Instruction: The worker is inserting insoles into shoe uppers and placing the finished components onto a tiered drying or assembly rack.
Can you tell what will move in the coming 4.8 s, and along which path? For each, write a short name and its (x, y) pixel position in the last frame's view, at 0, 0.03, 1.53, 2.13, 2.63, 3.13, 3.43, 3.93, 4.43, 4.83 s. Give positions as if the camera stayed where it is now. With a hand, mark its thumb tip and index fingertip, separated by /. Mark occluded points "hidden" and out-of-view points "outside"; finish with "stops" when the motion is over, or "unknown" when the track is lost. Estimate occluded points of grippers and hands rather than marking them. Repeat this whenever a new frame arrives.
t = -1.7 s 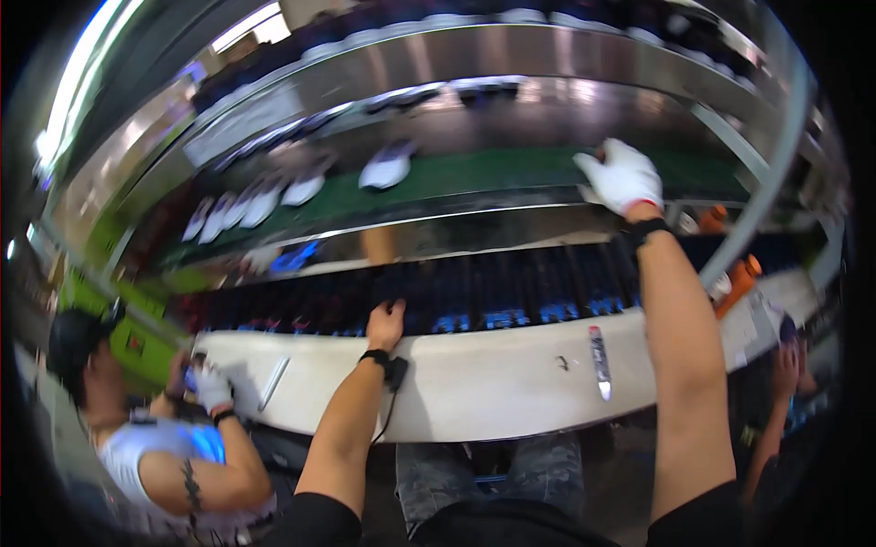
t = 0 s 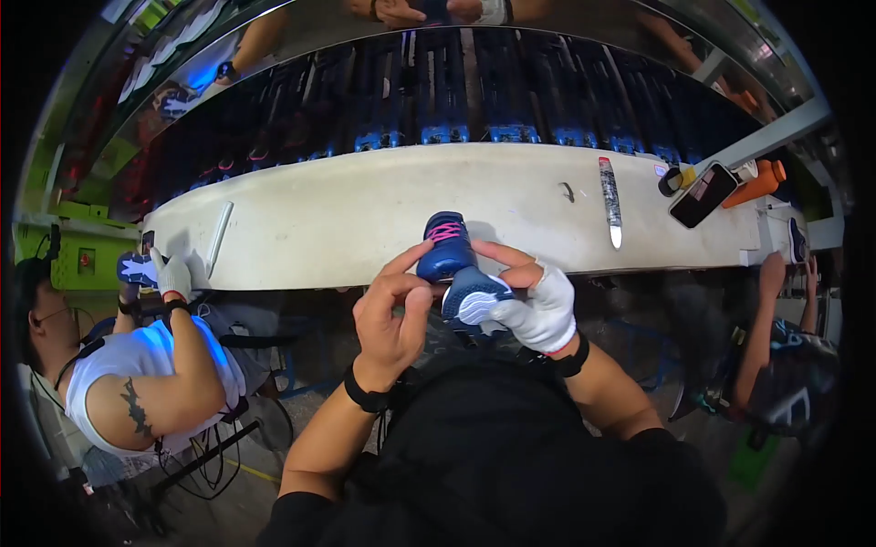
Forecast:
navy shoe upper with pink laces: (446, 246) (446, 246) (416, 265) (418, 275) (489, 277) (477, 283) (482, 280) (435, 262) (425, 218) (497, 212)
white shoe sole: (474, 297) (472, 296) (399, 305) (407, 314) (524, 312) (518, 318) (513, 309) (507, 251) (497, 203) (539, 196)
left hand: (427, 288)/(421, 279) (429, 291)/(423, 284) (415, 324)/(387, 247) (402, 328)/(383, 259) (486, 319)/(476, 309) (480, 332)/(465, 309) (477, 325)/(464, 294) (437, 298)/(416, 235) (434, 258)/(404, 204) (476, 246)/(464, 189)
right hand: (493, 310)/(492, 286) (484, 311)/(487, 288) (434, 308)/(447, 285) (439, 309)/(445, 261) (487, 341)/(509, 274) (482, 359)/(491, 285) (484, 332)/(494, 286) (475, 284)/(469, 215) (491, 172)/(466, 164) (523, 154)/(474, 143)

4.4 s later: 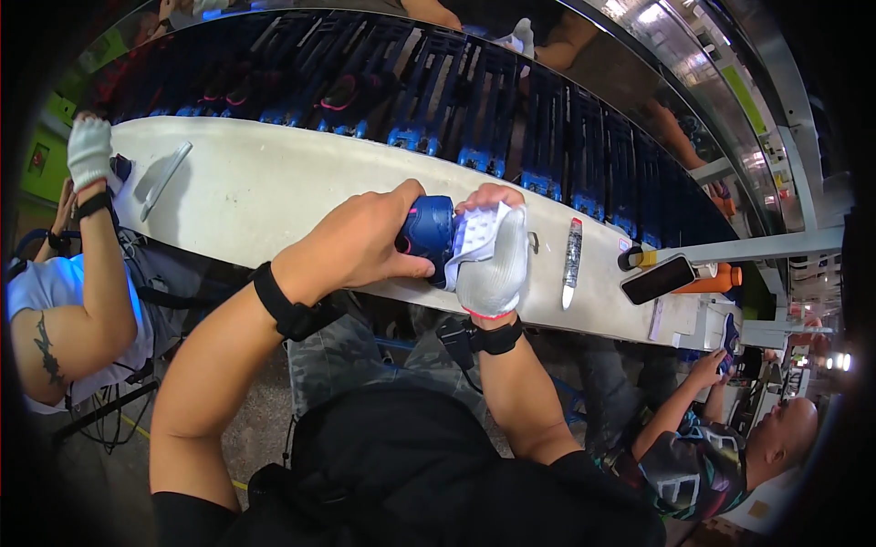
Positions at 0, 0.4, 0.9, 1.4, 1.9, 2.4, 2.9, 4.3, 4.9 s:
navy shoe upper with pink laces: (427, 230) (491, 246) (423, 291) (453, 278) (488, 291) hidden hidden hidden hidden
white shoe sole: (478, 235) (517, 242) (419, 335) (439, 323) (476, 315) hidden hidden hidden hidden
navy shoe upper with pink laces: (344, 92) (344, 92) (344, 92) (344, 92) (376, 91) (359, 165) (387, 235) (404, 282) (390, 278)
white shoe sole: hidden hidden hidden outside outside outside outside (399, 343) (385, 326)
left hand: (425, 268)/(414, 210) (467, 269)/(477, 217) (422, 364)/(436, 269) (440, 310)/(425, 196) (366, 109)/(348, 98) (310, 148)/(315, 161) (374, 243)/(379, 208) (388, 344)/(361, 324) (366, 337)/(336, 306)
right hand: (509, 211)/(488, 196) (542, 206)/(497, 180) (428, 323)/(451, 278) (438, 337)/(494, 272) (487, 317)/(545, 279) unknown

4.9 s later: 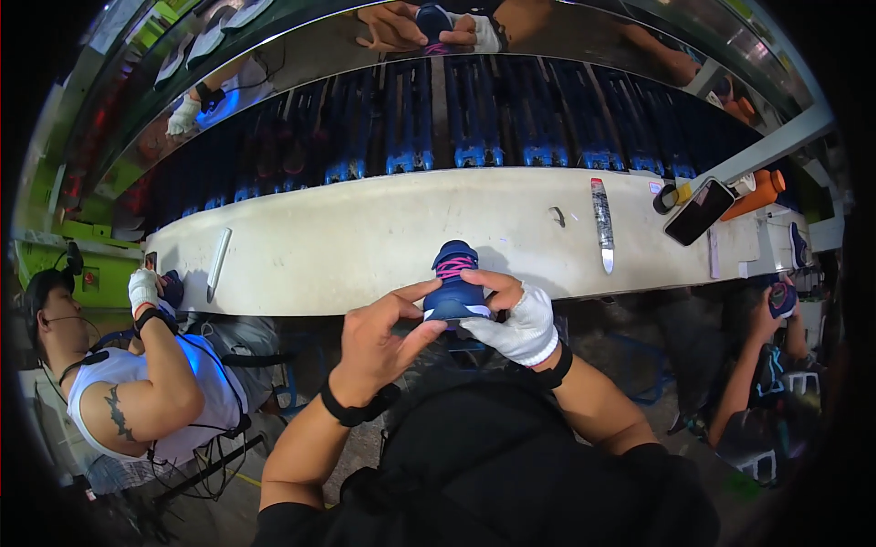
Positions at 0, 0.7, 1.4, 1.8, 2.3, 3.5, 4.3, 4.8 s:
navy shoe upper with pink laces: (456, 278) (436, 290) (490, 296) (483, 298) (406, 287) (476, 284) (381, 314) (488, 279)
white shoe sole: (457, 313) (438, 324) (501, 328) (499, 328) (453, 277) (510, 281) (400, 347) (486, 314)
left hand: (449, 329)/(420, 311) (437, 338)/(409, 293) (499, 341)/(483, 320) (465, 329)/(457, 297) (429, 320)/(403, 256) (459, 318)/(455, 254) (396, 363)/(371, 312) outside
right hand: (461, 326)/(490, 310) (454, 324)/(471, 309) (494, 353)/(517, 292) (511, 336)/(524, 301) (424, 327)/(415, 229) (472, 296)/(472, 221) (422, 337)/(423, 286) (476, 335)/(528, 252)

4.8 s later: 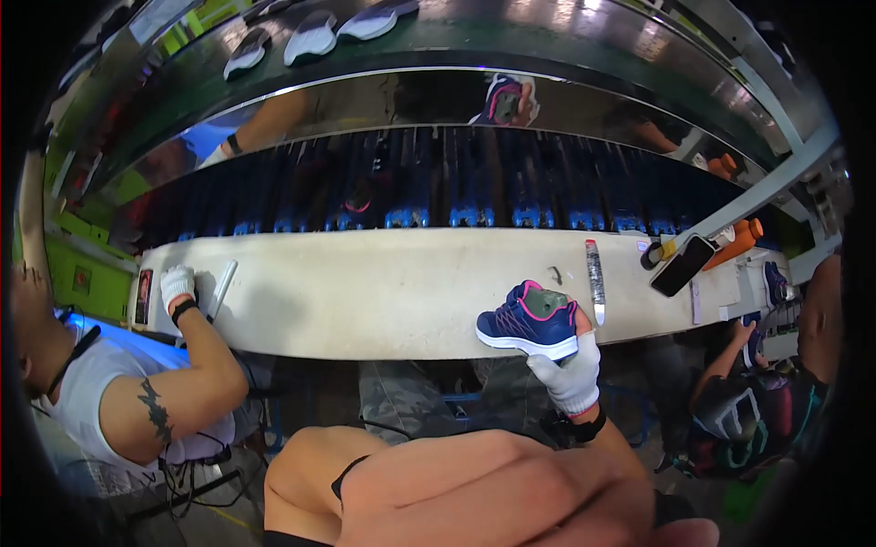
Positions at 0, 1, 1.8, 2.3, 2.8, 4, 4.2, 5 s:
navy shoe upper with pink laces: (359, 194) (359, 194) (432, 191) (422, 209) (355, 305) (440, 350) (445, 345) (413, 349)
white shoe sole: (376, 21) (376, 21) (376, 21) (376, 21) (399, 2) (457, 377) (460, 372) (412, 375)
left hand: (636, 498)/(586, 498) (376, 203)/(358, 192) (421, 203)/(388, 181) (421, 210)/(410, 198) (420, 278)/(427, 244) (452, 384)/(427, 372) (456, 382)/(428, 372) (417, 400)/(400, 323)

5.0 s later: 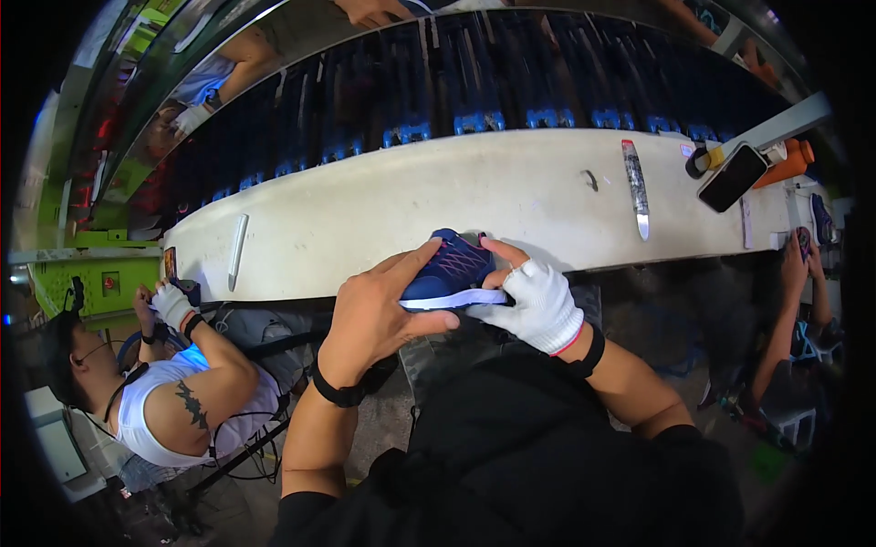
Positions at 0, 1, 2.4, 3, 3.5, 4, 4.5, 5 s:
navy shoe upper with pink laces: (448, 268) (528, 282) (438, 249) (502, 232) (459, 289) (396, 299) (400, 301) (398, 311)
white shoe sole: (454, 299) (509, 325) (440, 256) (479, 244) (446, 326) (388, 332) (402, 325) (397, 346)
left hand: (462, 327)/(437, 242) (520, 323)/(502, 310) (454, 284)/(431, 225) (511, 267)/(479, 211) (455, 350)/(442, 253) (410, 348)/(367, 304) (406, 341)/(366, 312) (387, 358)/(345, 291)
right hand: (479, 314)/(493, 292) (518, 343)/(530, 286) (493, 222)/(477, 187) (541, 193)/(496, 171) (471, 330)/(478, 243) (439, 330)/(425, 292) (426, 332)/(436, 273) (433, 350)/(442, 255)

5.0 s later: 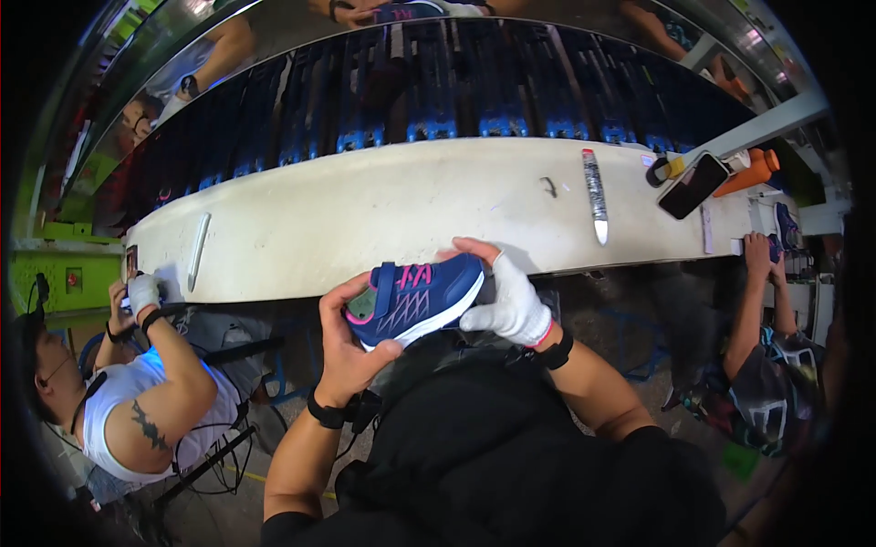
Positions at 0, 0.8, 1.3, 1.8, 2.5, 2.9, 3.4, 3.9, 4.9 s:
navy shoe upper with pink laces: hidden hidden (385, 83) (385, 83) (374, 91) (305, 238) (419, 312) (367, 297) (361, 291)
white shoe sole: hidden outside outside outside outside outside outside (506, 237) (395, 326)
left hand: (404, 346)/(353, 280) (385, 244)/(376, 248) (375, 233)/(366, 237) (365, 129)/(348, 119) (392, 92)/(394, 107) (314, 228)/(306, 212) (448, 273)/(450, 232) (389, 310)/(372, 300) (392, 333)/(358, 329)

